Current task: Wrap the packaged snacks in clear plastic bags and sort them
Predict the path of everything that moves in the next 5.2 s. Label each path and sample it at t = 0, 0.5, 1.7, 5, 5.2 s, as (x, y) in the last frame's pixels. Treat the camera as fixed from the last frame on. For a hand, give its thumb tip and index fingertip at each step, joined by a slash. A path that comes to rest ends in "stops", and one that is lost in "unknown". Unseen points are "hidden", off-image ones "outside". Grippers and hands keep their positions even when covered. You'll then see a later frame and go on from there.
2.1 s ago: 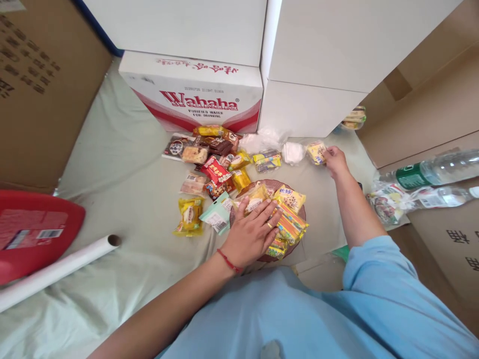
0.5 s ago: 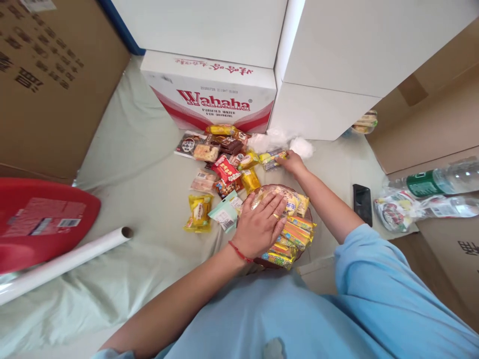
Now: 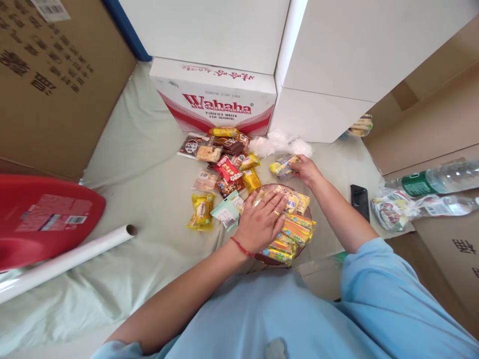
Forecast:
wrapped yellow and grey snack packet: (284, 167) (341, 191) hidden hidden hidden
reddish bowl of wrapped snacks: (281, 227) (281, 227) (283, 225) (337, 161) (337, 161)
clear plastic bag: (301, 149) (301, 149) (301, 149) (291, 158) (288, 175)
left hand: (284, 216)/(290, 200) (270, 203)/(276, 183) (293, 223)/(298, 204) unknown
right hand: (287, 164)/(292, 159) (338, 187)/(338, 174) (298, 233)/(293, 226) (295, 168)/(293, 158) (292, 176)/(293, 173)

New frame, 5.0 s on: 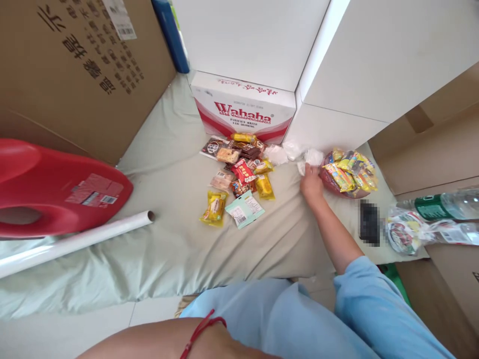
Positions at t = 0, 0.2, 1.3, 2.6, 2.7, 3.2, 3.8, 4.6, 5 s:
clear plastic bag: (304, 167) (300, 182) (262, 245) (283, 248) (281, 249) (266, 260) (263, 259) (270, 258) (281, 263)
right hand: (306, 178)/(305, 168) (303, 185)/(303, 182) (280, 234)/(278, 234) (292, 251)/(291, 252) (291, 251)/(291, 253) (290, 251)/(291, 250) (291, 249)/(291, 251) (296, 248)/(307, 227) (307, 230)/(304, 231)

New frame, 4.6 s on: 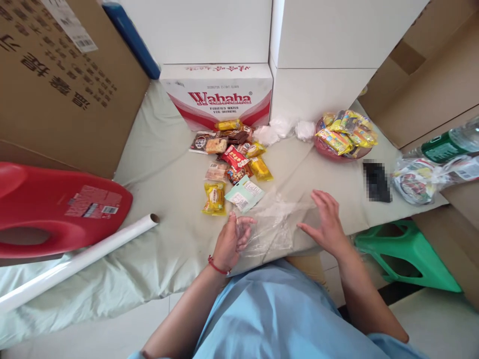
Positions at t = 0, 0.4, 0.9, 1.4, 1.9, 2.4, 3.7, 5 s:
clear plastic bag: (271, 225) (276, 223) (277, 222) (260, 206) (266, 207) (281, 226) (281, 223) (273, 226)
yellow snack packet: (215, 197) (215, 197) (215, 197) (215, 197) (215, 197) (215, 197) (285, 183) (274, 213)
left hand: (238, 208)/(256, 223) (236, 229)/(255, 243) (243, 241)/(253, 234) (247, 220)/(248, 202) (249, 229)/(247, 208) (256, 234)/(256, 214) (258, 236)/(259, 216) (256, 236)/(254, 213)
right hand: (302, 218)/(309, 196) (307, 194)/(306, 198) (274, 183)/(276, 183) (269, 198)/(272, 202) (292, 190)/(294, 195) (311, 201)/(312, 206) (284, 182)/(284, 182) (274, 230)/(270, 204)

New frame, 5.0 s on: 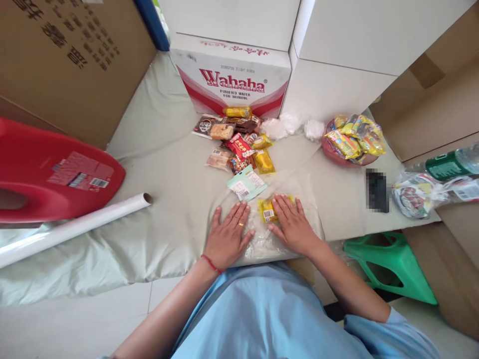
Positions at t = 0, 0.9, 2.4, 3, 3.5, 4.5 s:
clear plastic bag: (271, 221) (275, 211) (274, 205) (265, 208) (269, 210) (281, 207)
left hand: (252, 230)/(253, 207) (250, 233)/(248, 229) (264, 229)/(279, 219) (266, 223)/(277, 217) (243, 187)/(243, 185) (276, 221)/(281, 209)
right hand: (271, 226)/(271, 200) (303, 212)/(295, 212) (283, 183)/(278, 171) (279, 214)/(266, 212) (278, 221)/(263, 219) (302, 204)/(305, 195)

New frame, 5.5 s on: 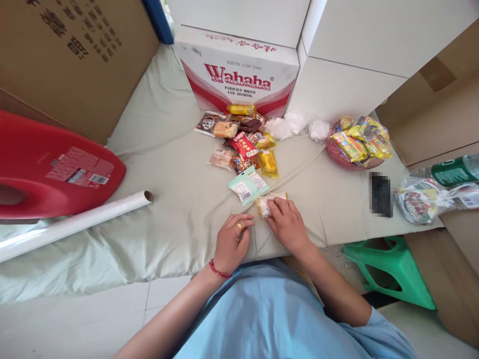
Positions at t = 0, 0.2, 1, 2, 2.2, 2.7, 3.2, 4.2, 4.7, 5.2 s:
clear plastic bag: (271, 204) (280, 199) (340, 180) stops
yellow snack packet: (271, 204) (280, 199) (340, 180) stops
clear plastic bag: hidden hidden hidden (311, 129) (296, 179) (280, 204) (278, 222) (249, 214) (254, 218) (275, 213)
left hand: (246, 227)/(256, 227) (252, 221)/(255, 215) (229, 220)/(234, 218) (212, 231)/(214, 225) (218, 231)/(219, 231) (266, 209)/(259, 212) (258, 235)/(255, 227) (217, 196)/(225, 198) (235, 196)/(246, 198) (280, 233)/(269, 232)
right hand: (269, 217)/(264, 201) (285, 206)/(280, 196) (343, 172)/(339, 171) (309, 129)/(310, 135) (306, 176)/(309, 180) (299, 207)/(299, 209) (308, 206)/(307, 207) (295, 237)/(288, 235) (283, 228)/(277, 225) (271, 233)/(269, 234)

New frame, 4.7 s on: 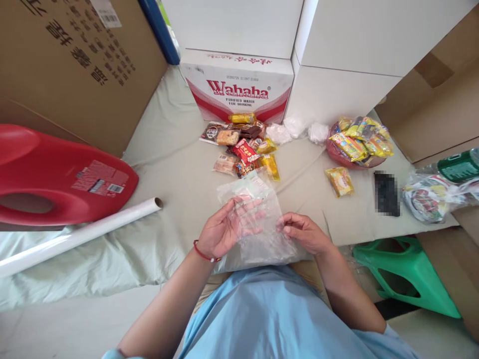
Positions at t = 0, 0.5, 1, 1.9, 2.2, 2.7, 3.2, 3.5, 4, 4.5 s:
clear plastic bag: (256, 219) (276, 214) (273, 212) (279, 225) (273, 225) (276, 226) (281, 224) (283, 228) (280, 227) (268, 234)
yellow snack packet: (269, 167) (269, 167) (269, 167) (269, 167) (269, 167) (269, 167) (269, 167) (269, 167) (291, 177) (273, 217)
left hand: (237, 199)/(248, 201) (281, 233)/(270, 233) (233, 215)/(227, 220) (260, 222)/(265, 203) (237, 194)/(239, 196) (257, 222)/(261, 212) (257, 233)/(250, 205) (257, 233)/(251, 207) (258, 234)/(251, 206) (241, 242)/(248, 219)
right hand: (284, 228)/(279, 226) (273, 233)/(271, 234) (312, 212)/(314, 214) (312, 218)/(313, 220) (314, 221)/(315, 222) (301, 216)/(291, 208) unknown

